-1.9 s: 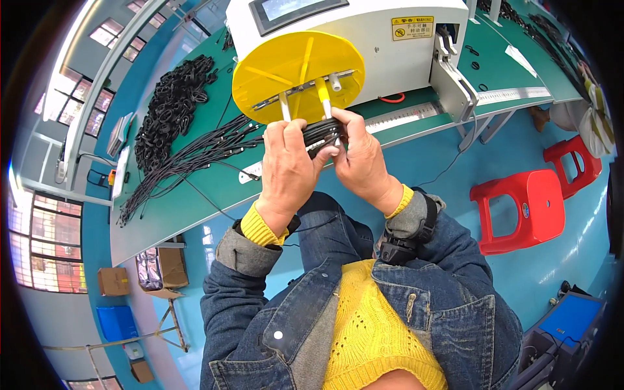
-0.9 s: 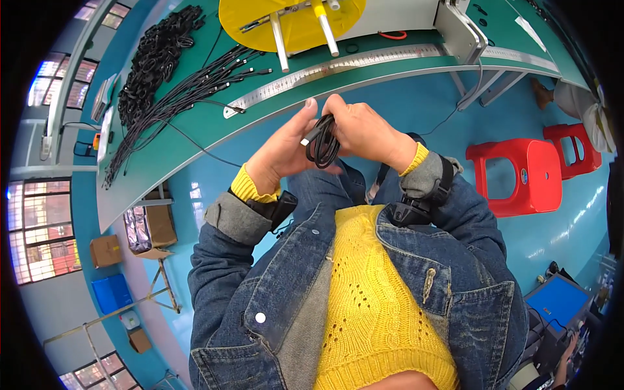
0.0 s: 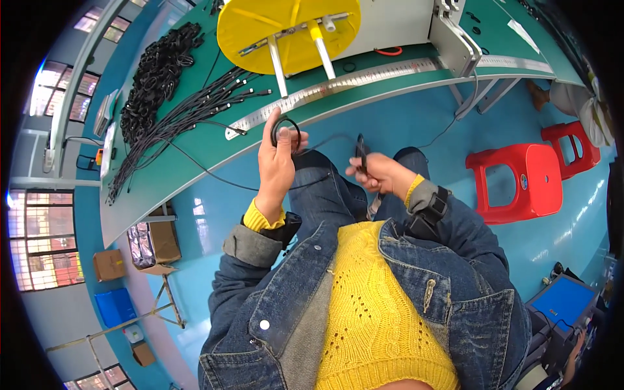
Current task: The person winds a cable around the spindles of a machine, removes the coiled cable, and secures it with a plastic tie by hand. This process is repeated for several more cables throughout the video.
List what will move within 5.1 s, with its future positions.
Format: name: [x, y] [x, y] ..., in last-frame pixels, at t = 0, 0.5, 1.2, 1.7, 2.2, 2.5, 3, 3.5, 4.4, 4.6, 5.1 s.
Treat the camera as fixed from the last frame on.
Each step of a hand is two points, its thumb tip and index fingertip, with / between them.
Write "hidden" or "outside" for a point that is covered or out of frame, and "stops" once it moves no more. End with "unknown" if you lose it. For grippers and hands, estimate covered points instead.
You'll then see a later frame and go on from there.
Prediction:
black cable: [317, 144] [333, 138] [346, 147] [346, 139] [350, 140] [287, 143] [303, 131] [304, 127] [289, 54] [298, 54] [304, 48]
left hand: [285, 127]/[291, 117] [322, 131]/[325, 124] [328, 116]/[333, 109] [305, 141]/[305, 136] [330, 138]/[340, 132] [292, 69]/[292, 57] [283, 45]/[282, 39] [265, 48]/[272, 48] [272, 78]/[273, 67] [273, 83]/[271, 71] [290, 79]/[284, 61]
right hand: [352, 157]/[350, 167] [351, 125]/[343, 105] [389, 100]/[373, 78] [571, 109]/[572, 83] [377, 109]/[368, 93] [356, 50]/[355, 40] [334, 38]/[338, 36] [398, 111]/[399, 109] [406, 136]/[406, 139] [403, 136]/[403, 139] [377, 103]/[379, 102]

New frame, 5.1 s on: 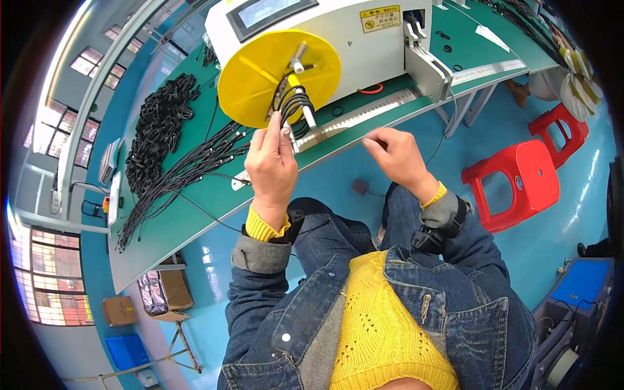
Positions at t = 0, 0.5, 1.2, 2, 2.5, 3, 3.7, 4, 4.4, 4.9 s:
black cable: [295, 102] [298, 105] [305, 111] [350, 202] [348, 222] [345, 220] [335, 211] [319, 192] [315, 190] [323, 194]
small black tie loop: [337, 111] [337, 111] [337, 111] [337, 111] [337, 111] [337, 111] [337, 111] [337, 105] [326, 185] [343, 205]
left hand: [287, 132]/[279, 116] [285, 122]/[268, 94] [302, 126]/[293, 116] [353, 187]/[369, 196] [369, 212]/[367, 222] [360, 209]/[354, 228] [350, 217]/[348, 222] [332, 188]/[336, 192] [322, 185]/[327, 186] [338, 195]/[336, 196]
right hand: [366, 143]/[368, 141] [318, 121]/[322, 73] [309, 125]/[317, 101] [353, 191]/[353, 180] [357, 204]/[356, 193] [353, 203]/[349, 195] [343, 202]/[336, 188] [335, 114]/[338, 106] [326, 177]/[331, 188] [352, 210]/[347, 216]

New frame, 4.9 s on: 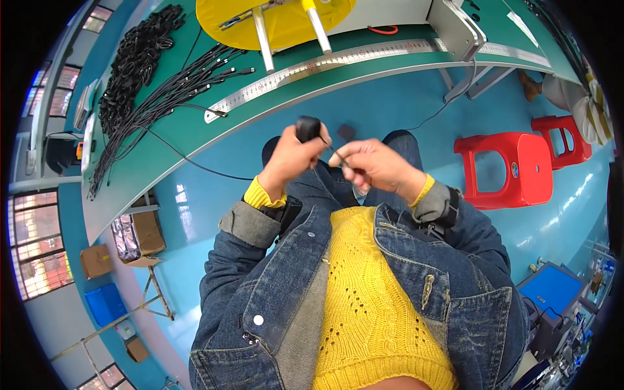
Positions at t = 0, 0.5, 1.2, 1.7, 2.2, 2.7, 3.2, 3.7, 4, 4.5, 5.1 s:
black cable: [308, 134] [338, 151] [333, 156] [332, 159] [332, 152] [333, 156] [339, 145] [335, 150] [329, 151] [335, 161] [295, 164]
left hand: [327, 136]/[323, 137] [345, 171]/[343, 165] [332, 131]/[347, 151] [334, 127]/[347, 158] [325, 122]/[341, 154] [338, 130]/[345, 152] [339, 121]/[345, 139] [339, 131]/[342, 151] [332, 136]/[340, 150] [348, 174]/[345, 165] [295, 169]/[288, 173]
right hand: [340, 156]/[333, 162] [341, 158]/[327, 134] [344, 143]/[349, 134] [342, 144]/[347, 139] [345, 143]/[349, 138] [347, 146]/[350, 142] [350, 135]/[350, 134] [343, 140]/[346, 137] [340, 144]/[345, 139] [334, 144]/[344, 146] [305, 171]/[306, 157]

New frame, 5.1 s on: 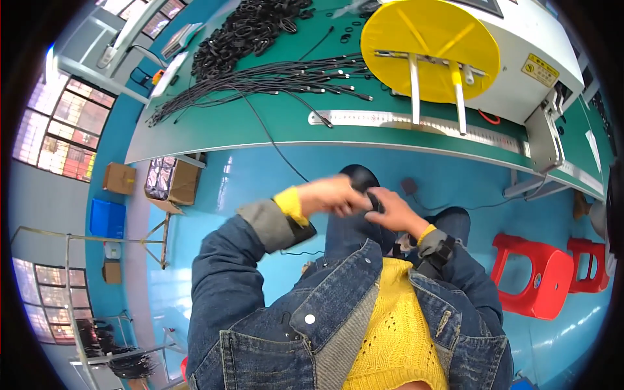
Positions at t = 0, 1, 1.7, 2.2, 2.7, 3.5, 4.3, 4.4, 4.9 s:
black cable: [273, 142] [323, 161] [338, 121] [328, 116] [340, 127] [463, 97] [458, 98] [460, 102] [462, 118]
left hand: [370, 206]/[362, 206] [412, 195]/[417, 189] [429, 65]/[425, 62] [396, 71]/[395, 68] [398, 86]/[398, 73] [427, 115]/[429, 87] [425, 109]/[417, 62] [426, 110]/[423, 70] [428, 125]/[428, 104]
right hand: [371, 209]/[375, 197] [449, 186]/[454, 172] [452, 85]/[460, 96] [455, 191]/[458, 193] [448, 204]/[449, 205] [454, 150]/[461, 146] [433, 125]/[470, 74] [431, 129]/[465, 75] [434, 129]/[452, 118]

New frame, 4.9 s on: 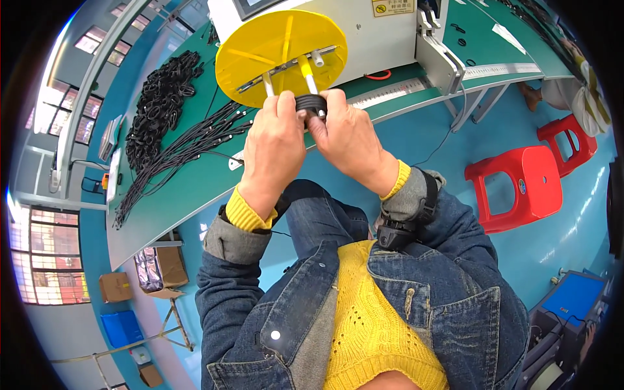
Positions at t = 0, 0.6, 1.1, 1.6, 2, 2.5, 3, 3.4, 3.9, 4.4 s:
black cable: [309, 104] [337, 193] [340, 206] [345, 212] [344, 209] [335, 207] [323, 196] [318, 194] [326, 187] [324, 198]
bunch of black tie loops: [459, 31] [459, 31] [459, 31] [459, 31] [459, 31] [459, 31] [459, 31] [458, 34] [438, 43] [456, 32]
left hand: [303, 122]/[293, 106] [348, 181]/[357, 187] [359, 194]/[357, 205] [357, 212]/[353, 225] [358, 210]/[358, 222] [347, 219]/[345, 220] [335, 206]/[335, 204] [330, 203]/[330, 200] [334, 196]/[335, 194] [331, 199]/[330, 198]
right hand: [313, 122]/[324, 103] [343, 182]/[346, 170] [350, 195]/[353, 183] [346, 206]/[344, 194] [346, 207]/[346, 197] [385, 196]/[381, 183] [466, 59]/[468, 57] [455, 38]/[456, 36] [440, 47]/[439, 43] [452, 33]/[451, 32]

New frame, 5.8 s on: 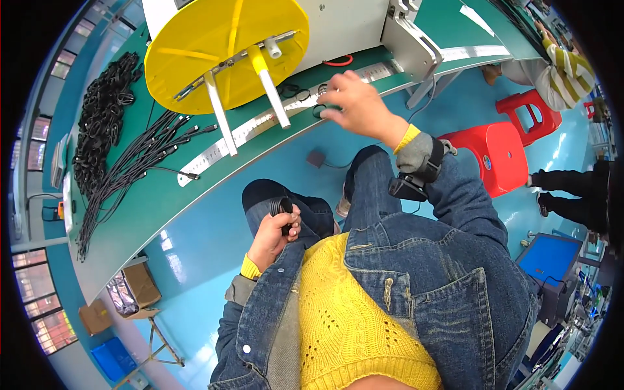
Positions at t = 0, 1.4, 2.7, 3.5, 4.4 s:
black cable: [282, 212] [299, 196] hidden hidden hidden
black cable: hidden hidden hidden [129, 187] [177, 243]
small black tie loop: [320, 111] [300, 182] hidden hidden hidden
left hand: [294, 216]/[295, 214] [319, 208]/[316, 202] [322, 210]/[318, 209] [144, 170]/[140, 168] [268, 209]/[265, 199]
right hand: [330, 101]/[325, 94] [315, 206]/[293, 177] [286, 202]/[301, 189] [320, 217]/[328, 214] [336, 163]/[324, 152]

